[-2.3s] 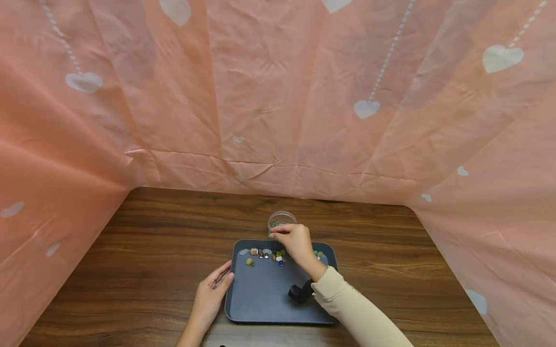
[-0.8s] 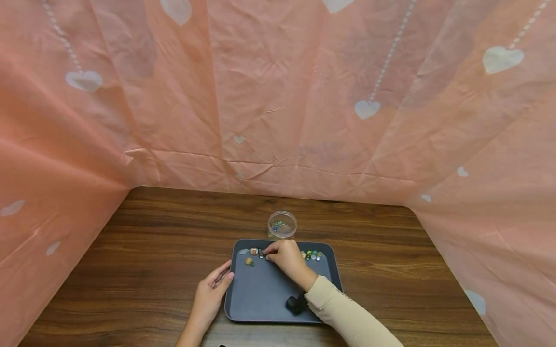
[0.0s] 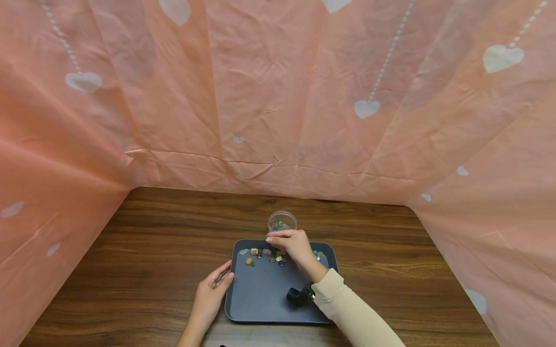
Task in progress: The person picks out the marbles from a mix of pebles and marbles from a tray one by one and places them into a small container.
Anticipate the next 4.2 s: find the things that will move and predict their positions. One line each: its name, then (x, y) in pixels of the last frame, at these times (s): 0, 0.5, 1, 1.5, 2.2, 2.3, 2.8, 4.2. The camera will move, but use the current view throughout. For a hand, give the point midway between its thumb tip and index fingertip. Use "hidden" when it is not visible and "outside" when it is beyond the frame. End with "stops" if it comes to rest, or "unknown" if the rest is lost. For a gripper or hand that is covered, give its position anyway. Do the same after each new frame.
dark glass marble: (268, 237) (280, 221) (279, 225) hidden hidden hidden hidden hidden
blue glass marble: (281, 263) (281, 263) (281, 263) (281, 263) (281, 263) (281, 263) (282, 263) (287, 225)
right hand: (272, 237) (286, 220) (284, 224) (285, 225) (286, 253) (285, 256) (285, 262) (295, 224)

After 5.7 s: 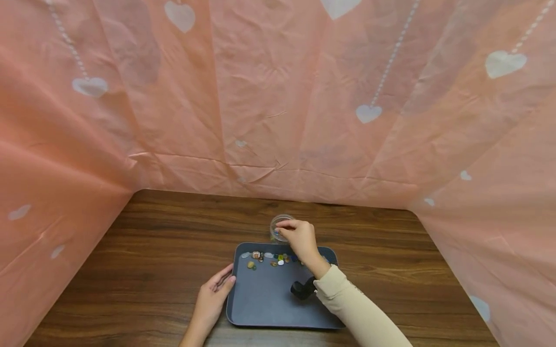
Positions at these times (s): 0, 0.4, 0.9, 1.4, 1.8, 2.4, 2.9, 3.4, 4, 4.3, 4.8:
amber glass marble: (261, 259) (261, 259) (261, 259) (261, 260) (262, 256) (273, 239) (280, 226) (283, 225) hidden hidden hidden
right hand: (281, 227) (268, 246) (264, 257) (263, 258) (266, 254) (280, 238) (286, 227) (287, 222) (288, 226) (293, 226) (299, 247)

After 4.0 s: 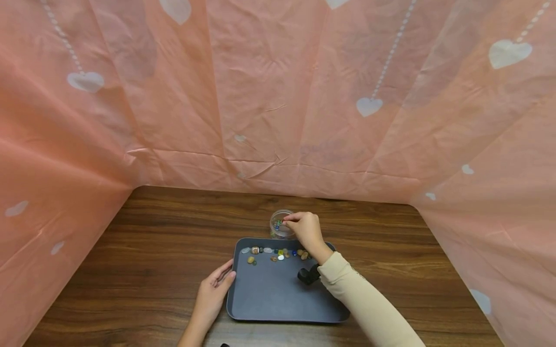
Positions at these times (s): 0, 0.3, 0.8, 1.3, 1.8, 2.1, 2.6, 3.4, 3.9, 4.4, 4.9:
deep blue marble: (295, 254) (295, 254) (295, 254) (295, 254) (293, 254) (291, 253) (293, 232) (285, 220) (283, 224) hidden hidden
right hand: (288, 221) (294, 222) (299, 243) (297, 250) (297, 255) (294, 253) (300, 231) (289, 220) (288, 225) (310, 226) (324, 241)

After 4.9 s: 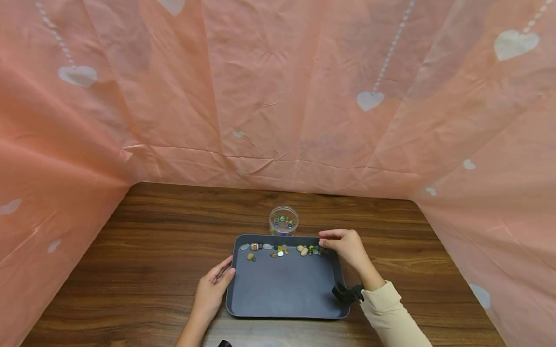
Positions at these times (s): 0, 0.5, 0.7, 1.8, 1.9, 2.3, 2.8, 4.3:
red-orange marble: (311, 253) (311, 253) (310, 253) (307, 218) (304, 217) (292, 214) (286, 217) hidden
right hand: (324, 238) (316, 251) (315, 253) (316, 218) (312, 216) (297, 214) (290, 218) (315, 248)

